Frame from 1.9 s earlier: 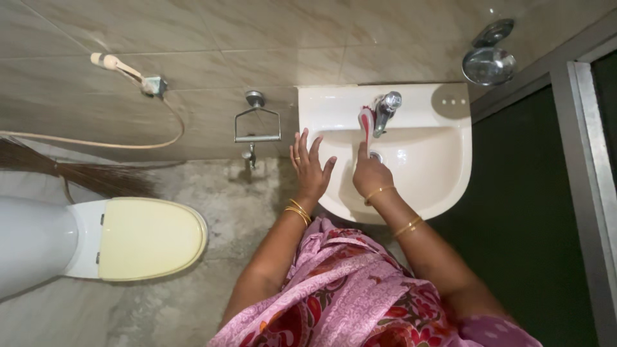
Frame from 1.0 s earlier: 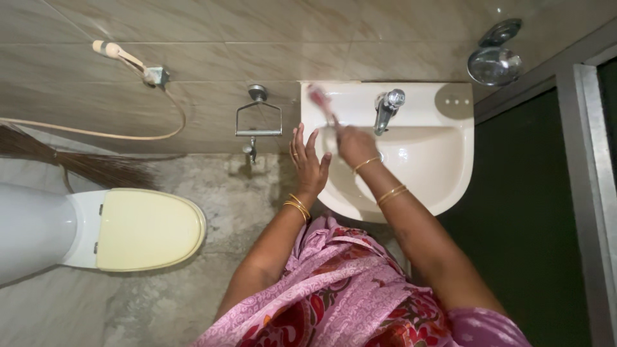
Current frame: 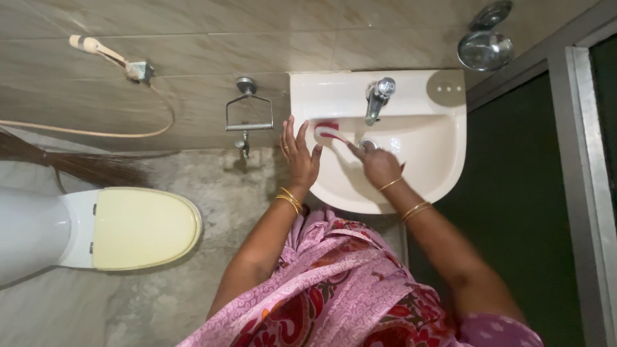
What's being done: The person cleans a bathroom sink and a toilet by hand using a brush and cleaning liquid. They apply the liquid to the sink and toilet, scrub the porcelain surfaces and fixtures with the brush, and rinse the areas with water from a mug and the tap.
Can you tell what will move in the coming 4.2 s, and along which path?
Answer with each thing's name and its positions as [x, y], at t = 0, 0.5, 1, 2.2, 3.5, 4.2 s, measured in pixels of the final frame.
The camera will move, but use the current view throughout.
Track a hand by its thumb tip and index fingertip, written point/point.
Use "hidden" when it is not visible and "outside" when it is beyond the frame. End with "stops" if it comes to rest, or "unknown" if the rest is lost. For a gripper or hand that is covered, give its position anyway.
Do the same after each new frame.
red and white scrub brush: [343, 140] [338, 135] [375, 147] [372, 180] [406, 117] [406, 116]
right hand: [369, 158]/[350, 144] [368, 152]/[351, 140] [392, 161]/[383, 153] [383, 184]/[382, 181] [418, 130]/[417, 120] [417, 125]/[413, 116]

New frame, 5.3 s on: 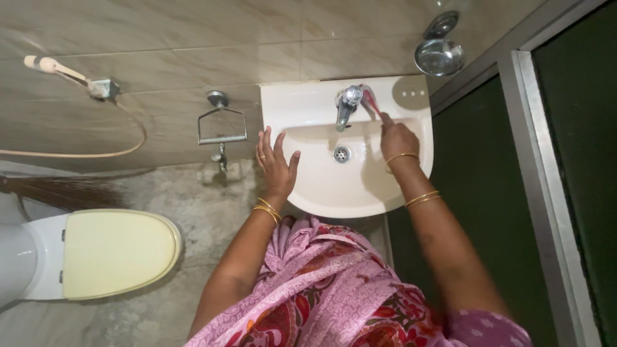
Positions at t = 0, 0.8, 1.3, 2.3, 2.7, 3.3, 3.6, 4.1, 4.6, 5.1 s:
red and white scrub brush: [376, 110] [443, 120] [439, 152] [434, 183] [417, 183] [298, 175] [386, 173] [345, 172] [307, 163] [333, 167]
left hand: [300, 151]/[282, 131] [299, 150]/[281, 131] [298, 150]/[281, 130] [300, 152]/[284, 132] [284, 153]/[267, 136] [241, 165]/[246, 150] [244, 157]/[243, 143] [278, 152]/[258, 133] [285, 152]/[266, 132] [285, 150]/[268, 132]
right hand: [394, 123]/[390, 115] [450, 134]/[449, 125] [447, 173]/[451, 157] [444, 203]/[427, 177] [431, 196]/[422, 187] [320, 191]/[316, 180] [388, 180]/[393, 184] [360, 179]/[354, 171] [327, 183]/[322, 170] [341, 181]/[340, 170]

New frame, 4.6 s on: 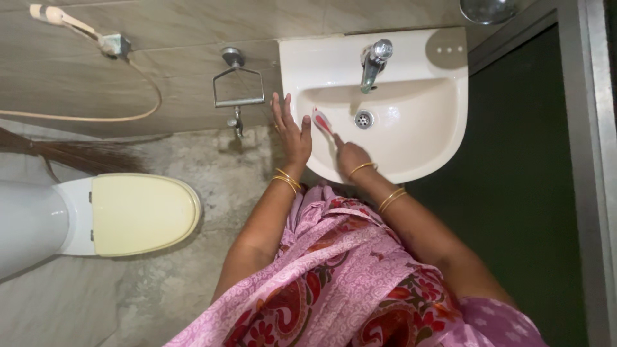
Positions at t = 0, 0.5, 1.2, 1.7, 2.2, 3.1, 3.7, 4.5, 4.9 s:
red and white scrub brush: [329, 130] [356, 135] [381, 120] [381, 119] [381, 119] [378, 115] [443, 79] [414, 79] [426, 68]
left hand: [308, 117]/[288, 95] [309, 115]/[290, 94] [380, 55]/[390, 33] [393, 50]/[370, 60] [346, 92]/[355, 91] [355, 68]/[345, 78] [378, 56]/[382, 51] [382, 63]/[375, 54] [338, 103]/[319, 73]
right hand: [350, 152]/[345, 138] [364, 150]/[364, 139] [409, 130]/[408, 127] [403, 129]/[398, 133] [402, 129]/[399, 134] [400, 126]/[396, 131] [456, 111]/[457, 100] [440, 100]/[438, 92] [449, 92]/[450, 82]

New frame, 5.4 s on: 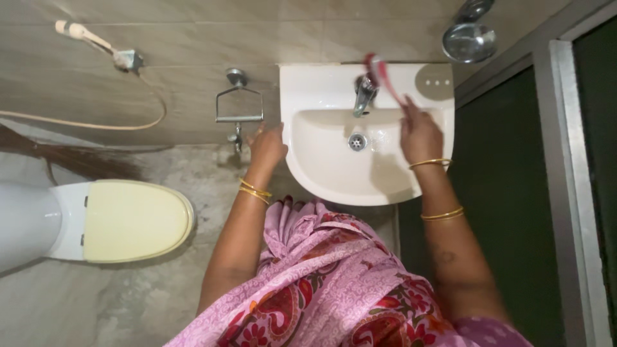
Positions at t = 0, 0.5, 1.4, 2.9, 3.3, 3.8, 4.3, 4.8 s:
red and white scrub brush: [389, 85] [320, 115] [325, 111] [321, 112] [330, 111] [333, 113] [329, 115] [325, 117]
left hand: [280, 148]/[280, 124] [281, 145]/[286, 134] [284, 136]/[285, 138] [286, 139]/[286, 142] [289, 137]/[288, 140] [285, 142]/[286, 143] [284, 139]/[284, 141] [278, 142]/[275, 145]
right hand: [401, 121]/[403, 100] [349, 133]/[337, 114] [347, 136]/[339, 114] [338, 146]/[336, 123] [346, 144]/[346, 122] [346, 149]/[346, 126] [346, 145]/[343, 122] [340, 140]/[338, 126]

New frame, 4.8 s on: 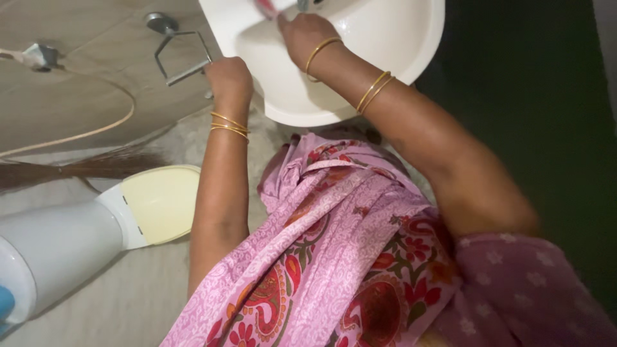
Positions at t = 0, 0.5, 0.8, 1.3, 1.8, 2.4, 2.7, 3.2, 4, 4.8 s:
red and white scrub brush: [269, 10] [268, 2] [254, 24] [333, 64] [291, 53] [341, 60] [338, 57] [313, 56] [353, 38] [334, 64]
left hand: [239, 69]/[238, 74] [236, 68]/[237, 73] [231, 68]/[233, 73] [233, 53]/[237, 55] [232, 59]/[237, 62] [232, 55]/[238, 57] [232, 53]/[238, 57] [236, 57]/[240, 59] stops
right hand: [299, 35]/[292, 17] [293, 33]/[284, 11] [286, 39]/[269, 20] [350, 64]/[341, 55] [321, 67]/[306, 56] [357, 60]/[351, 52] [356, 57]/[348, 49] [327, 69]/[326, 59] [364, 45]/[358, 39] [341, 70]/[339, 61]

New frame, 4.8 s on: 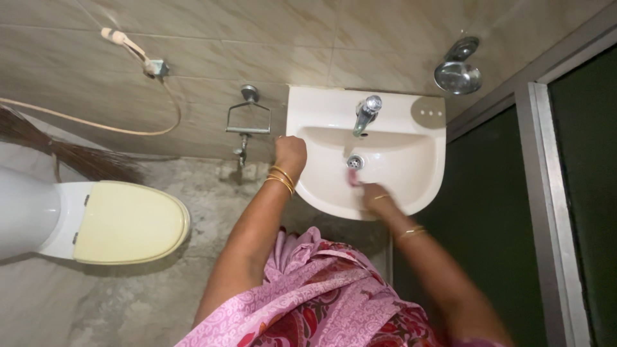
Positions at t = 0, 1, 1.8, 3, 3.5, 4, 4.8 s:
red and white scrub brush: [359, 183] [393, 168] [318, 154] [327, 115] [339, 117] [281, 123] [242, 148]
left hand: [296, 149]/[297, 152] [290, 151]/[291, 153] [271, 140]/[267, 139] [292, 164]/[289, 146] [290, 163]/[287, 146] [278, 171]/[276, 156] [222, 135]/[220, 133]
right hand: [363, 189]/[362, 182] [394, 186]/[391, 167] [334, 180]/[327, 161] [347, 136]/[340, 119] [346, 142]/[343, 123] [301, 157]/[297, 131] [248, 172]/[248, 151]

